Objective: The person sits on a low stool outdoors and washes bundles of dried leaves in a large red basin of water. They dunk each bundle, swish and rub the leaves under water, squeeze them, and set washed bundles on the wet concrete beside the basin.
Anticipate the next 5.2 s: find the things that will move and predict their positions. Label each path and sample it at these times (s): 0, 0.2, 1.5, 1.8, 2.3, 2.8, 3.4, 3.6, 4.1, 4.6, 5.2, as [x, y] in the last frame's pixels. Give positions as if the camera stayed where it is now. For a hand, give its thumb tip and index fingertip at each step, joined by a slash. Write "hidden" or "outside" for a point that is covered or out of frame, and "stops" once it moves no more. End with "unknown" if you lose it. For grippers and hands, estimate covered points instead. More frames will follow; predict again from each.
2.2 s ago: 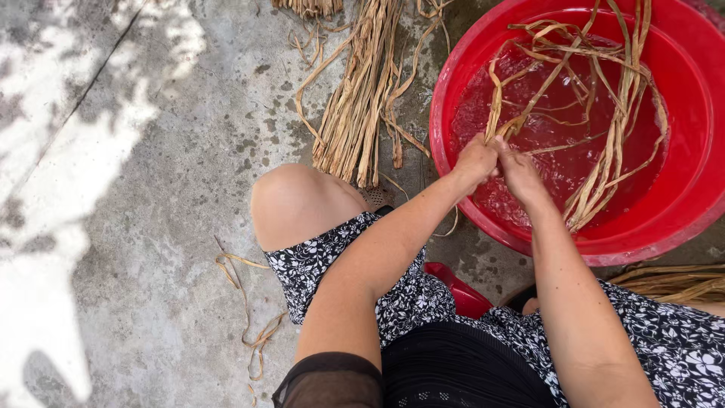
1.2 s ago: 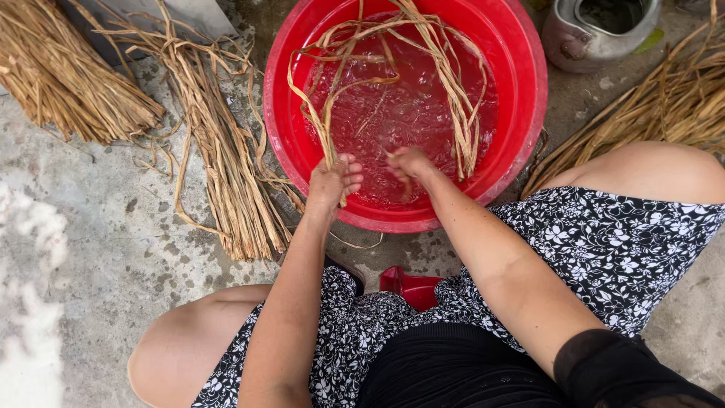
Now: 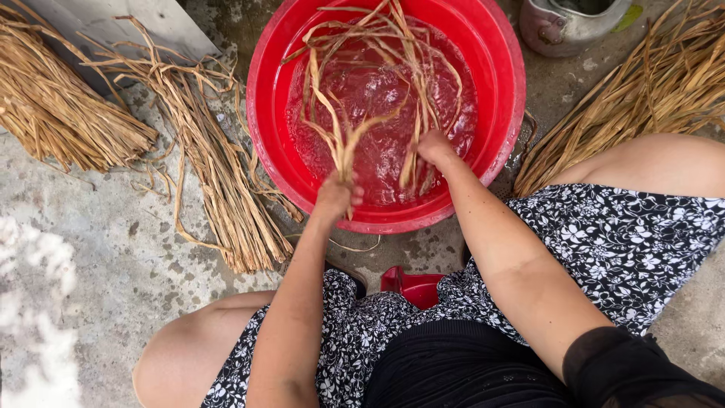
bundle of long dried leaves: [338, 130] [311, 124] [315, 135] [308, 130] [313, 118] [332, 134] [365, 137] [358, 138] [351, 130] [293, 79] [254, 67]
left hand: [352, 177]/[358, 173] [333, 153]/[340, 154] [344, 158]/[342, 160] [335, 159]/[334, 162] [341, 149]/[340, 155] [354, 160]/[356, 161] [378, 181]/[384, 180] [370, 177]/[373, 172] [365, 159]/[371, 167] [302, 126]/[310, 119] [278, 146]/[287, 116]
right hand: [407, 145]/[408, 148] [411, 126]/[413, 130] [339, 171]/[337, 167] [369, 150]/[365, 153] [392, 160]/[393, 167] [367, 159]/[363, 156] [406, 157]/[412, 148] [384, 150]/[384, 151] [366, 159]/[361, 155] [387, 129]/[380, 126] [370, 143]/[381, 119]

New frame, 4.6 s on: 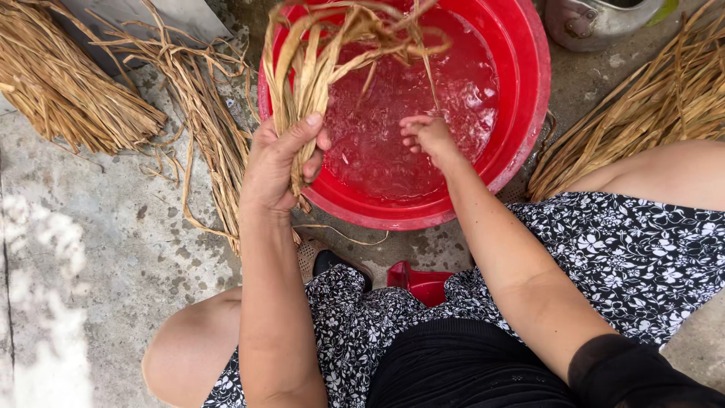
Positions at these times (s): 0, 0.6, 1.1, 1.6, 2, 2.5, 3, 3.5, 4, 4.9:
bundle of long dried leaves: [308, 68] [270, 57] [256, 51] [399, 113] [398, 103] [418, 133] [368, 81] [387, 142] [315, 111] [341, 145]
left hand: [316, 118]/[323, 111] [293, 142]/[302, 109] [289, 139]/[300, 113] [384, 163]/[383, 169] [389, 163]/[385, 166] [414, 199]/[404, 209] [309, 194]/[315, 188] [367, 232]/[370, 238] [248, 233]/[252, 248] [266, 237]/[271, 236]
right hand: [400, 121]/[393, 117] [381, 135]/[394, 109] [370, 104]/[366, 98] [433, 128]/[431, 129] [390, 147]/[397, 145] [404, 105]/[398, 105] outside/[465, 24] [381, 111]/[378, 112] [494, 32]/[458, 57] [474, 36]/[453, 54]

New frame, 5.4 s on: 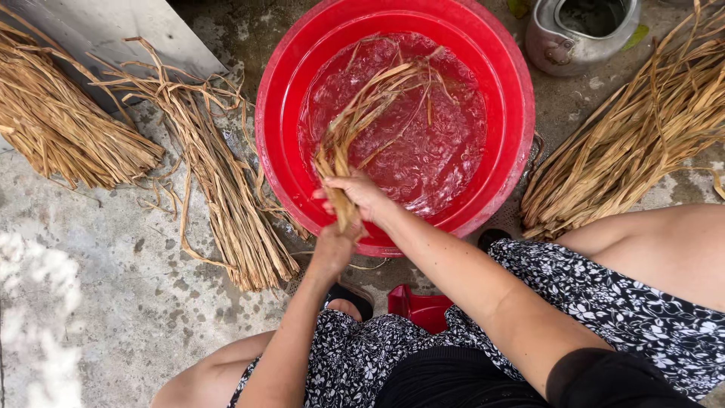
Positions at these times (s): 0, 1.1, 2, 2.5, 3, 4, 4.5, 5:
bundle of long dried leaves: [343, 136] [297, 154] [344, 110] [356, 127] [370, 139] [434, 132] [552, 34] hidden
left hand: [359, 220]/[362, 233] [296, 221]/[301, 227] [319, 204]/[334, 213] [378, 177]/[376, 183] [431, 208]/[426, 199] [362, 118]/[365, 117] [354, 108]/[363, 104] [331, 127]/[337, 123]
right hand: [328, 171]/[325, 168] [431, 106]/[430, 115] [486, 35]/[463, 38] [400, 153]/[400, 152] [399, 176]/[400, 188] [534, 138]/[540, 141] outside unknown

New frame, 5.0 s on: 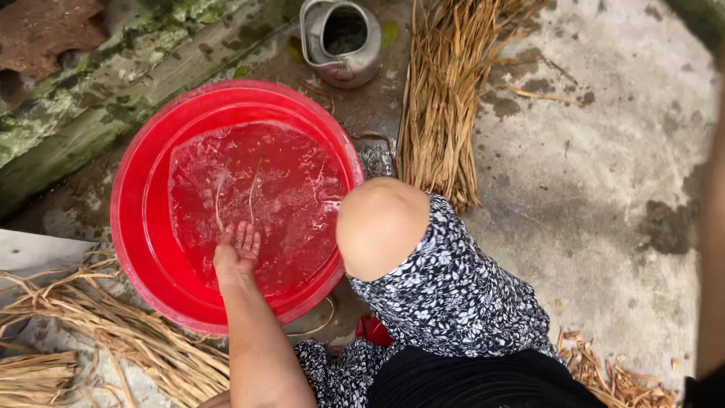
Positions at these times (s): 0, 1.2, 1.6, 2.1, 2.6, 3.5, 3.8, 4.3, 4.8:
single dried leaf strand: [219, 204] [219, 204] [286, 183] [298, 112] hidden hidden hidden hidden hidden
left hand: [227, 226]/[233, 219] [303, 247]/[283, 235] [277, 213]/[278, 207] [219, 230]/[220, 222] [221, 240]/[221, 232] [95, 344]/[90, 341] [170, 382]/[174, 386] [258, 329]/[232, 350] [208, 328]/[197, 338]

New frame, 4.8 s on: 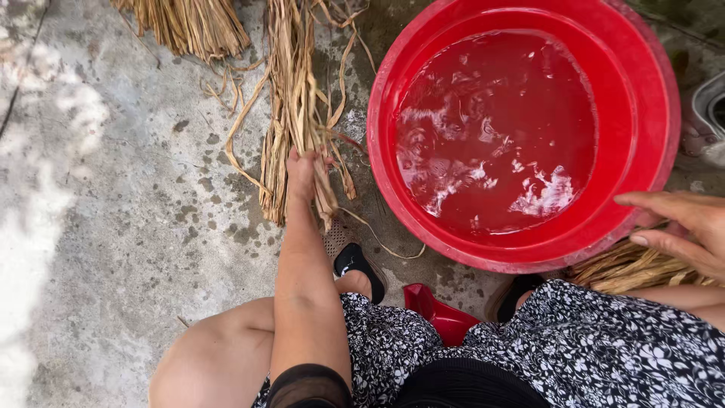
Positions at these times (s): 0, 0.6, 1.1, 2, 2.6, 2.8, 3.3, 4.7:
bundle of long dried leaves: [302, 113] [283, 47] [215, 26] [479, 139] [447, 154] [495, 146] [557, 133] outside
left hand: [317, 142]/[299, 136] [309, 96]/[291, 69] [318, 150]/[296, 87] [345, 86]/[344, 75] [358, 111]/[340, 94] [360, 129]/[342, 95] [291, 147]/[293, 139] [429, 87]/[427, 74]
right hand: [631, 238]/[619, 197] [654, 243]/[647, 208] [648, 239]/[644, 204] [607, 191]/[621, 166] [430, 170]/[435, 161] [488, 175]/[491, 181] [566, 167]/[572, 169] [720, 132]/outside

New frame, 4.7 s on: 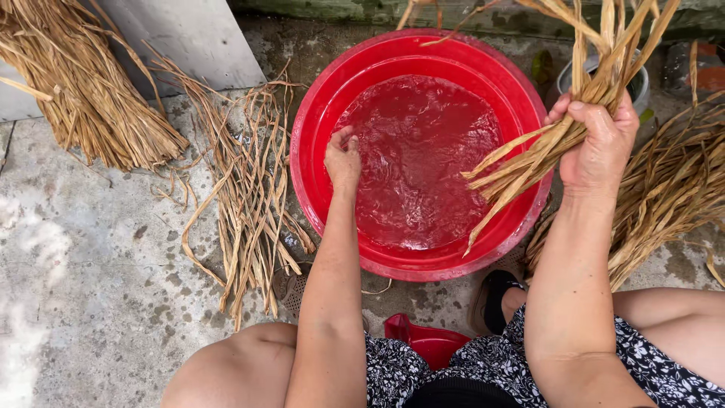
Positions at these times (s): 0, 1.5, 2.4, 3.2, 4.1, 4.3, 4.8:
bundle of long dried leaves: [595, 96] [378, 152] [374, 166] [381, 159] [396, 147] [389, 156] [415, 151]
left hand: [354, 135]/[349, 125] [397, 175]/[413, 181] [389, 181]/[397, 187] [387, 186]/[399, 188] [409, 187]/[405, 196] [401, 204]/[392, 204] [393, 180]/[394, 194]
right hand: [575, 106]/[582, 84] [390, 186]/[391, 176] [379, 186]/[392, 161] [390, 187]/[388, 182] [408, 179]/[400, 190] [422, 160]/[426, 170] [404, 178]/[402, 184]

